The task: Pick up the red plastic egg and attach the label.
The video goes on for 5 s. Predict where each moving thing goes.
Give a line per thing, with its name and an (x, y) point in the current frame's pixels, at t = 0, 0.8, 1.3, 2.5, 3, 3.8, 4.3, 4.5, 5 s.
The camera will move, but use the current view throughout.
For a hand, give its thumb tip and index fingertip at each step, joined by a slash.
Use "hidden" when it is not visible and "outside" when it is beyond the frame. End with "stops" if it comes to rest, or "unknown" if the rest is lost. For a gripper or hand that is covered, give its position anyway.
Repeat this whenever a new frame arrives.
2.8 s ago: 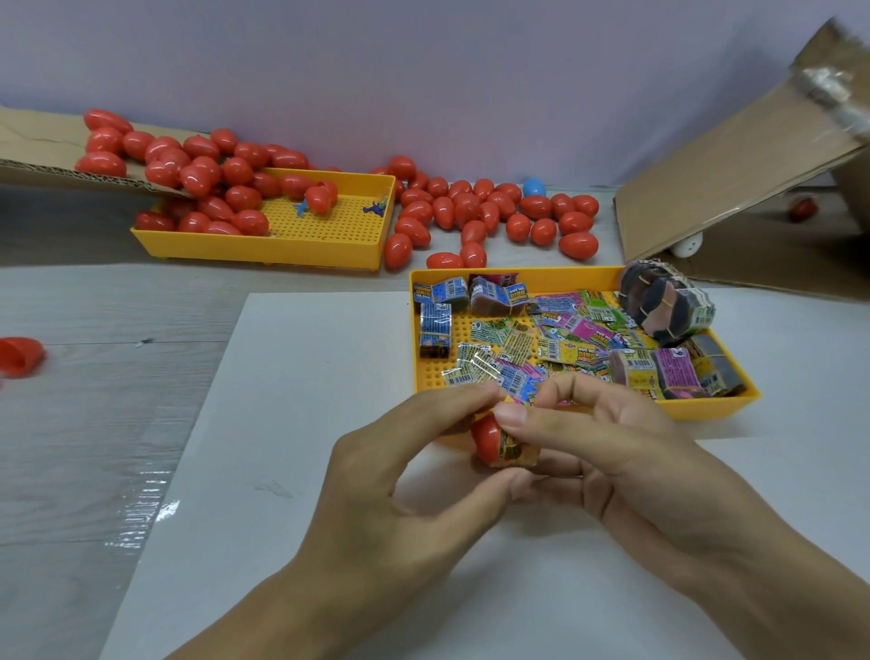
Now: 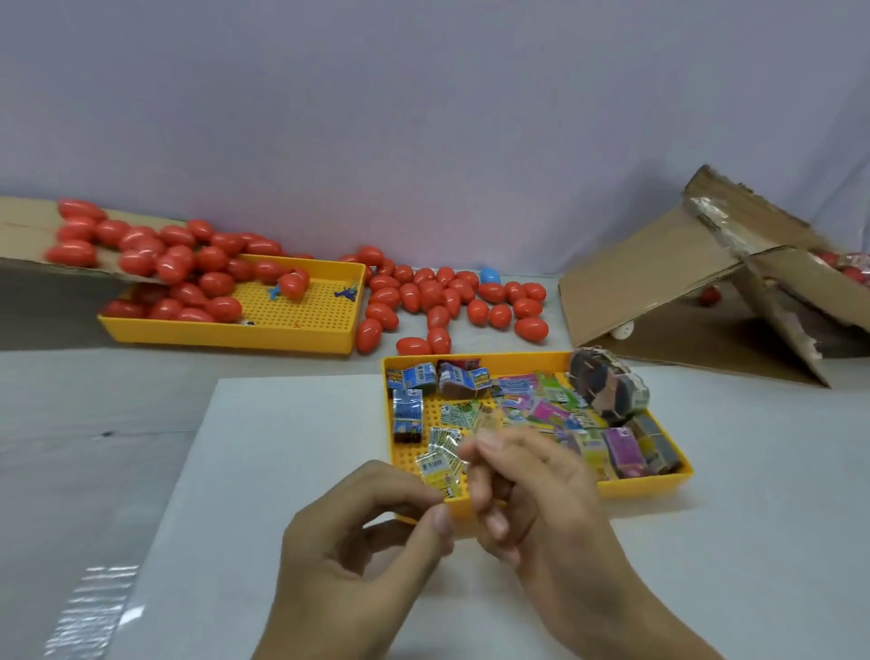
red plastic egg: hidden hidden (305, 267) (457, 503) (456, 488) (428, 472) (422, 483) (425, 485) (428, 506)
blue printed label sleeve: hidden hidden hidden hidden hidden (478, 468) (512, 469) (496, 488) (483, 514)
left hand: (463, 512)/(451, 511) (235, 288)/(213, 297) (357, 268)/(310, 258) (454, 528)/(456, 463) (454, 524)/(441, 450) (434, 498)/(414, 455) (435, 504)/(423, 458) (420, 491)/(449, 428) (459, 525)/(481, 506)
right hand: (486, 451)/(459, 469) (472, 505)/(443, 520) (454, 494)/(441, 514) (485, 478)/(468, 540) (480, 501)/(464, 472) (480, 509)/(484, 470) (488, 486)/(499, 480) (480, 507)/(473, 486) (477, 519)/(485, 566)

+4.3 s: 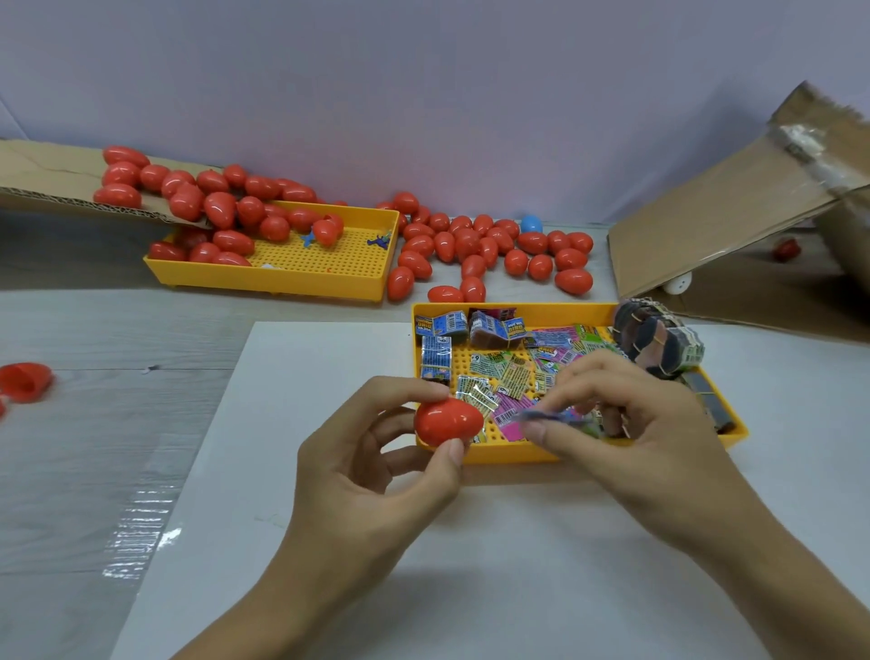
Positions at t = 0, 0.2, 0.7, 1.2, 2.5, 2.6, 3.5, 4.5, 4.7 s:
red plastic egg: (449, 422) (452, 423) (454, 444) (432, 427) (442, 442) (435, 442) (425, 421) (435, 417) (451, 434)
blue printed label sleeve: (546, 416) (528, 431) (512, 456) (478, 435) (490, 474) (489, 470) (493, 450) (522, 429) (509, 422)
left hand: (462, 444)/(451, 396) (447, 429)/(479, 366) (485, 463)/(510, 448) (475, 445)/(480, 453) (488, 487)/(474, 505) (480, 485)/(463, 499) (481, 450)/(485, 452) (457, 441)/(485, 385) (481, 459)/(468, 364)
right hand: (519, 431)/(532, 426) (509, 448)/(502, 427) (505, 458)/(512, 507) (536, 426)/(503, 417) (498, 486)/(493, 369) (511, 462)/(495, 416) (505, 468)/(499, 417) (532, 434)/(516, 439) (531, 443)/(510, 436)

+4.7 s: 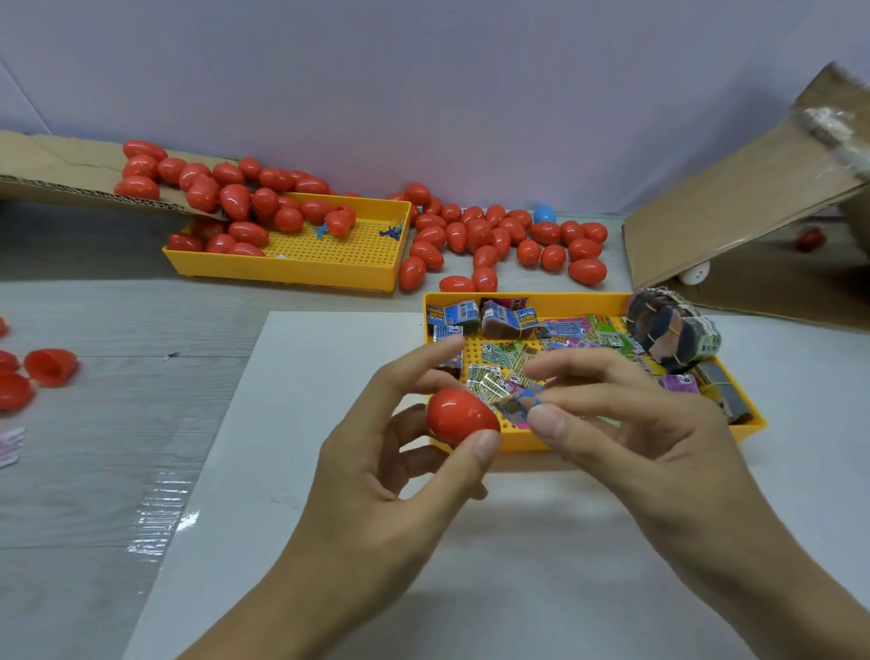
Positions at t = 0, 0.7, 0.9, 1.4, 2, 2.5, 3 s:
red plastic egg: (462, 418) (466, 436) (462, 440) (474, 434) (478, 432) (469, 422) (469, 421)
blue printed label sleeve: (521, 406) (514, 428) (506, 436) (514, 435) (516, 434) (508, 426) (513, 423)
left hand: (492, 442)/(479, 348) (511, 461)/(495, 408) (502, 461)/(494, 414) (506, 465)/(501, 398) (504, 462)/(497, 371) (490, 448)/(474, 350) (489, 440)/(470, 378)
right hand: (542, 427)/(521, 420) (526, 462)/(511, 453) (518, 465)/(508, 463) (520, 443)/(534, 474) (507, 456)/(534, 479) (524, 408)/(525, 447) (547, 416)/(513, 447)

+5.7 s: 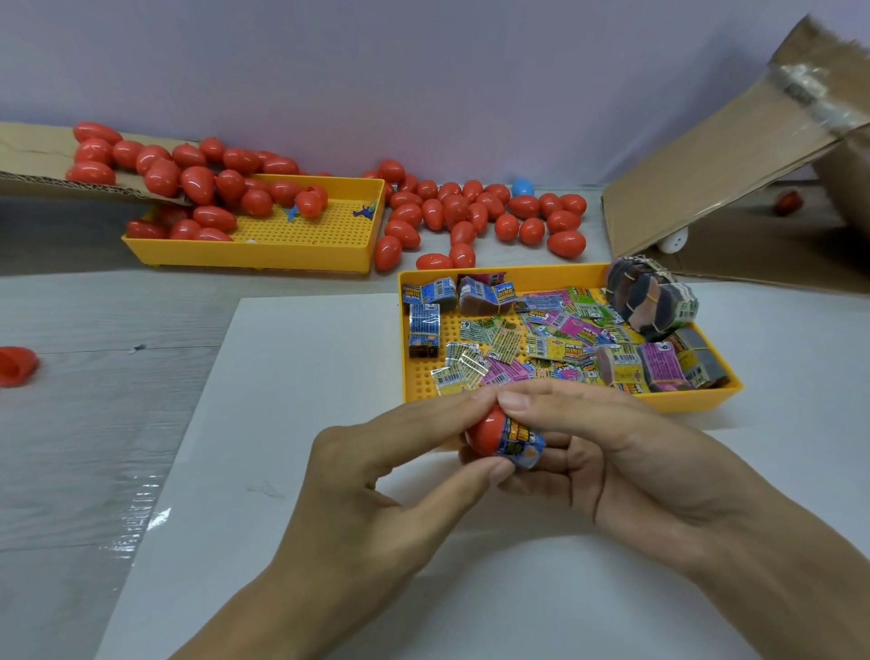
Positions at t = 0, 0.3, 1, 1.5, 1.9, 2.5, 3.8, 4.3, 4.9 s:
red plastic egg: hidden (500, 429) (471, 413) (462, 399) (452, 407) (742, 148) hidden hidden hidden
blue printed label sleeve: hidden (520, 437) (492, 413) (465, 399) (467, 411) (747, 147) hidden hidden hidden
red plastic egg: (230, 185) (230, 185) (230, 185) (230, 185) (230, 185) (230, 185) hidden (269, 176) (491, 400)

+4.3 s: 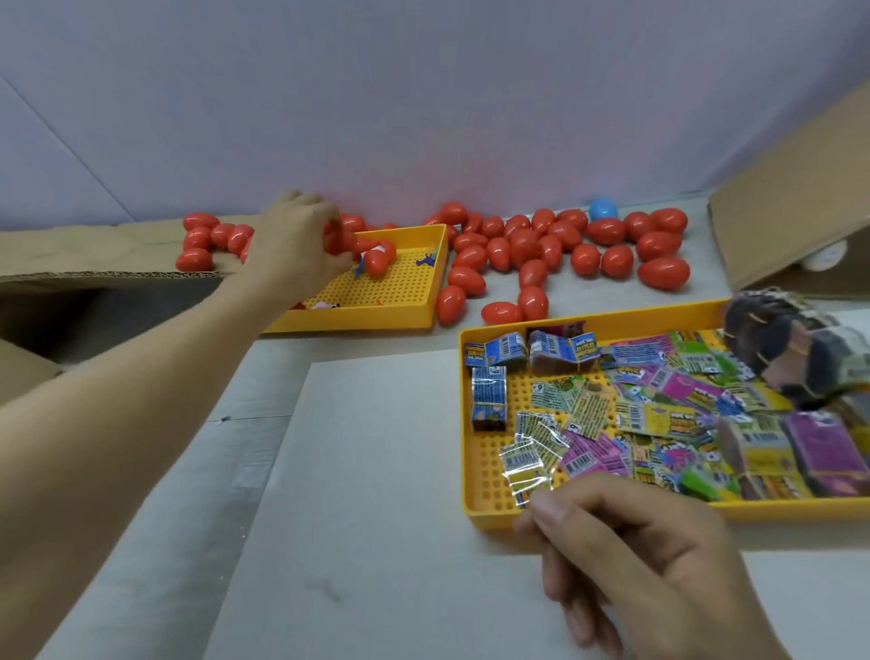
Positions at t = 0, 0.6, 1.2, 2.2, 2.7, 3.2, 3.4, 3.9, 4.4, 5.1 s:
red plastic egg: (334, 238) (564, 538) (566, 544) (542, 537) (539, 536) (527, 576) (527, 564) (415, 470) (474, 526) (476, 558)
pink printed label sleeve: (582, 457) (582, 457) (582, 457) (582, 457) (582, 457) (582, 457) (582, 457) (579, 476) (590, 525) (554, 522)
left hand: (349, 249)/(334, 228) (593, 582)/(596, 475) (552, 556)/(564, 505) (527, 557)/(551, 484) (541, 558)/(534, 485) (482, 514)/(531, 474) (472, 509)/(518, 539) (365, 440)/(442, 443) (453, 471)/(473, 468) (536, 561)/(559, 517)
right hand: (548, 531)/(515, 550) (605, 502)/(566, 582) (605, 501)/(567, 592) (568, 590)/(545, 522) (534, 634)/(573, 546) (554, 624)/(520, 510) (591, 570)/(553, 499) (576, 553)/(579, 502) (626, 579)/(604, 535) (604, 549)/(597, 611)

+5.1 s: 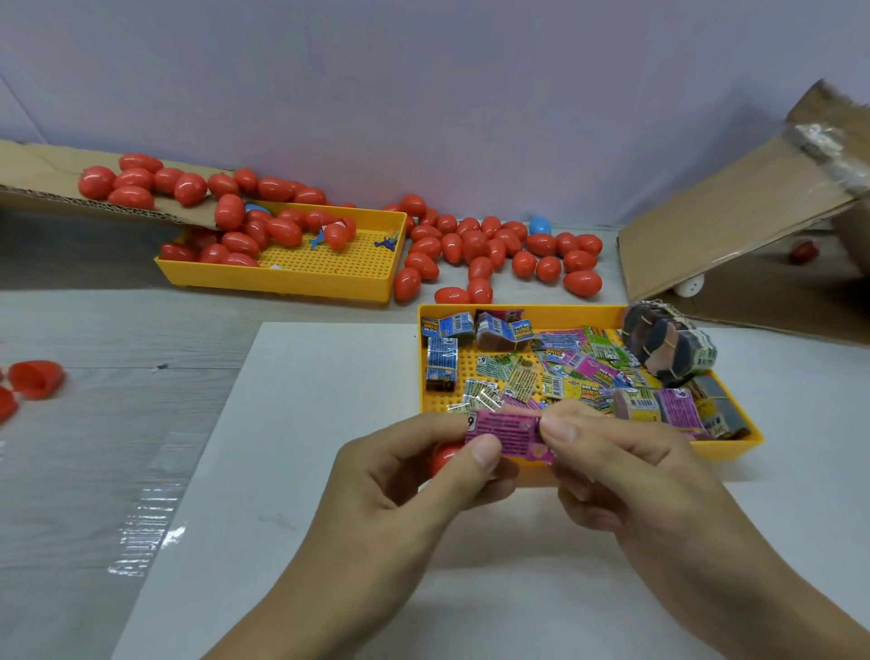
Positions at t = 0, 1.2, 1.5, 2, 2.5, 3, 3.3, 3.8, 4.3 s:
red plastic egg: (447, 460) (457, 478) (454, 485) (434, 483) (447, 457) (476, 441) (478, 446) (486, 462) (483, 462)
pink printed label sleeve: (508, 434) (533, 431) (522, 437) (503, 450) (531, 445) (525, 437) (524, 440) (528, 453) (519, 457)
left hand: (498, 455)/(510, 434) (531, 512)/(513, 467) (518, 486)/(527, 473) (503, 485)/(496, 481) (499, 507)/(504, 433) (504, 478)/(495, 402) (508, 488)/(509, 405) (515, 494)/(516, 415) (511, 485)/(515, 405)
right hand: (550, 439)/(539, 486) (553, 499)/(535, 465) (533, 480)/(534, 466) (531, 485)/(509, 467) (546, 447)/(530, 452) (553, 459)/(525, 448) (545, 474)/(529, 448) (550, 461)/(525, 466) (542, 465)/(528, 470)

